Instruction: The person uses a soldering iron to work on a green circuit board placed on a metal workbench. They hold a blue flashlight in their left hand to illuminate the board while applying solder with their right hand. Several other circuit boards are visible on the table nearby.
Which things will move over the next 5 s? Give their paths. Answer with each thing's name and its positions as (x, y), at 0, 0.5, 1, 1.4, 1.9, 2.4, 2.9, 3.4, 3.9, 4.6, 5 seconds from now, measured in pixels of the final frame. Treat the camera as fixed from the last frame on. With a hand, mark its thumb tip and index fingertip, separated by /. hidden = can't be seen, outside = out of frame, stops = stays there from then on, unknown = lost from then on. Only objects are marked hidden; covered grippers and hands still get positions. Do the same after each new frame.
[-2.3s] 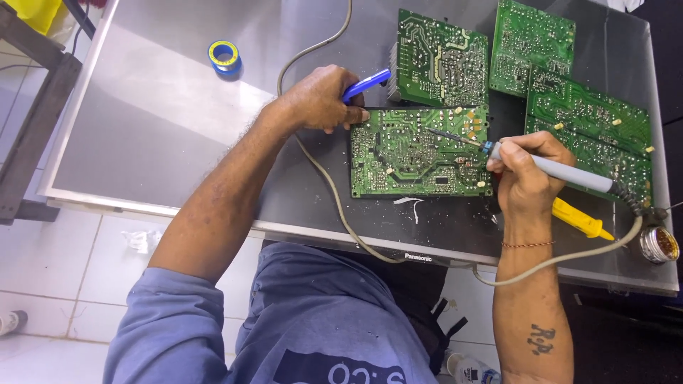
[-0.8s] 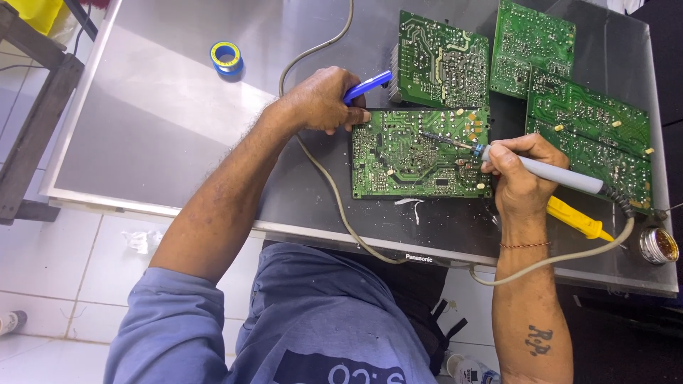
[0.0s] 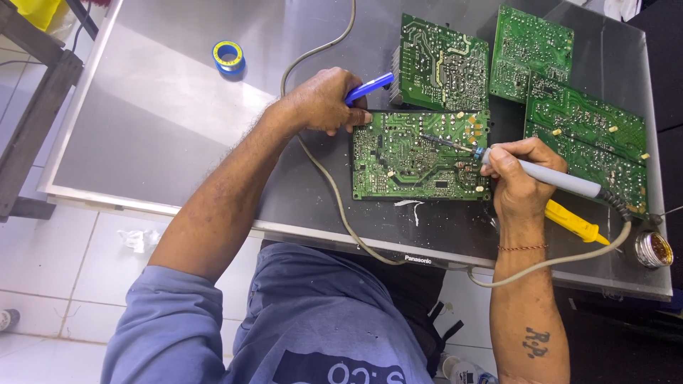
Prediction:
grey soldering iron: (525, 167) (526, 167) (527, 166) (524, 165) (522, 165) (522, 165) (535, 167) (566, 123) (522, 116) (511, 125) (520, 143)
blue and silver desoldering pump: (355, 93) (356, 92) (355, 93) (356, 93) (358, 94) (357, 94) (355, 87) (351, 74) (345, 75) (358, 79) (349, 77)
left hand: (370, 121)/(357, 118) (370, 121)/(358, 117) (370, 120)/(359, 117) (371, 120)/(360, 118) (372, 120)/(360, 117) (371, 121)/(362, 118) (372, 116)/(359, 109) (372, 101)/(357, 104) (362, 109)/(350, 95) (371, 112)/(362, 101) (368, 107)/(354, 96)
right hand: (494, 149)/(495, 153) (494, 148)/(495, 152) (498, 149)/(499, 151) (494, 146)/(495, 149) (491, 144)/(492, 146) (490, 143)/(493, 145) (507, 145)/(507, 146) (531, 112)/(533, 106) (483, 110)/(483, 107) (485, 116)/(481, 114) (496, 132)/(491, 127)

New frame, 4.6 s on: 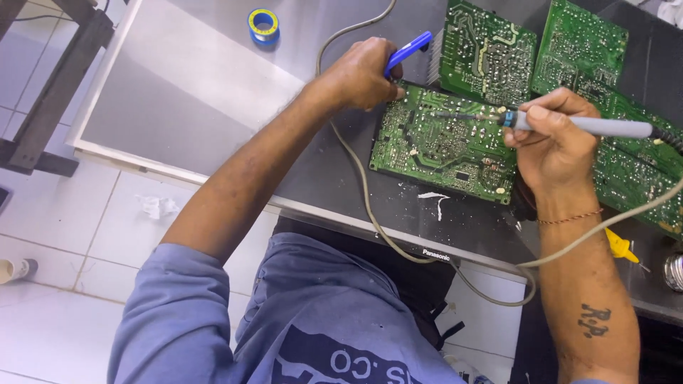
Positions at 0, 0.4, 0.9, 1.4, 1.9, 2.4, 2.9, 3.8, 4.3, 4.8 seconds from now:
grey soldering iron: (556, 123) (562, 143) (550, 151) (537, 170) (543, 178) (529, 181) stops
blue and silver desoldering pump: (395, 60) (385, 56) (387, 66) stops
left hand: (404, 97)/(396, 83) (402, 91)/(388, 77) (401, 107)/(388, 86) (399, 113)/(388, 90) stops
right hand: (528, 110)/(525, 108) (538, 128)/(532, 124) (517, 137)/(515, 131) (505, 157)/(505, 150) (511, 167)/(511, 160) (494, 170)/(497, 162) stops

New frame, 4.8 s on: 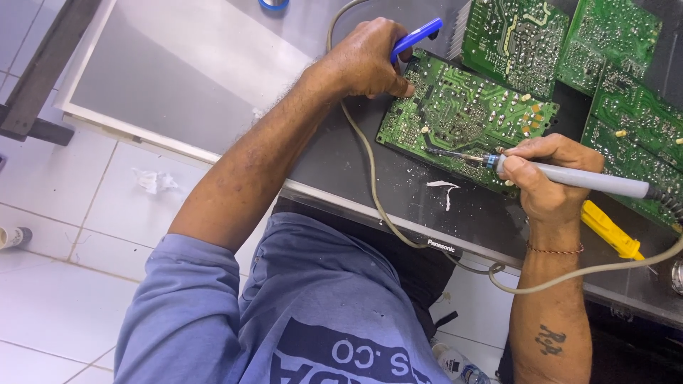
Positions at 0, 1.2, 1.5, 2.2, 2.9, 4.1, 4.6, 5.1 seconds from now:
grey soldering iron: (545, 172) (545, 172) (544, 171) (550, 172) (555, 173) (564, 168) stops
right hand: (509, 158)/(512, 149) (510, 156)/(511, 151) (509, 155)/(511, 150) (515, 158)/(518, 151) (523, 160)/(527, 154) (533, 150)/(534, 144) stops

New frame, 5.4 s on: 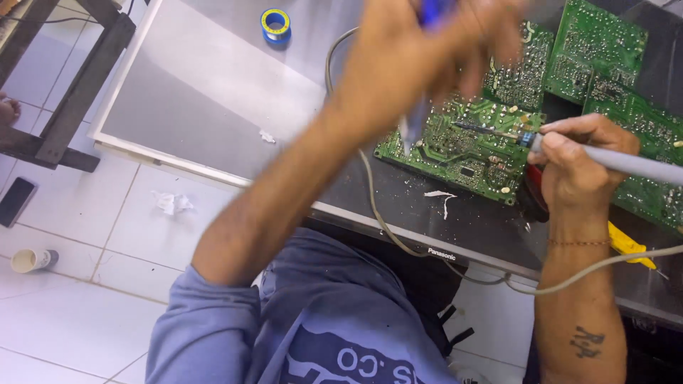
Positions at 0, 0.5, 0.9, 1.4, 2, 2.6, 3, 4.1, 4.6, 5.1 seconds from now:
grey soldering iron: (578, 153) (574, 127) (561, 138) (550, 148) (545, 148) stops
blue and silver desoldering pump: (425, 48) (386, 29) (391, 37) (396, 40) stops
left hand: (501, 38)/(516, 48) outside/(412, 0) (424, 10)/(412, 20) (430, 24)/(414, 22) stops
right hand: (554, 140)/(561, 135) (538, 113)/(535, 108) (529, 126)/(527, 119) (515, 132)/(516, 129) (512, 129)/(514, 129) (508, 130)/(508, 129) stops

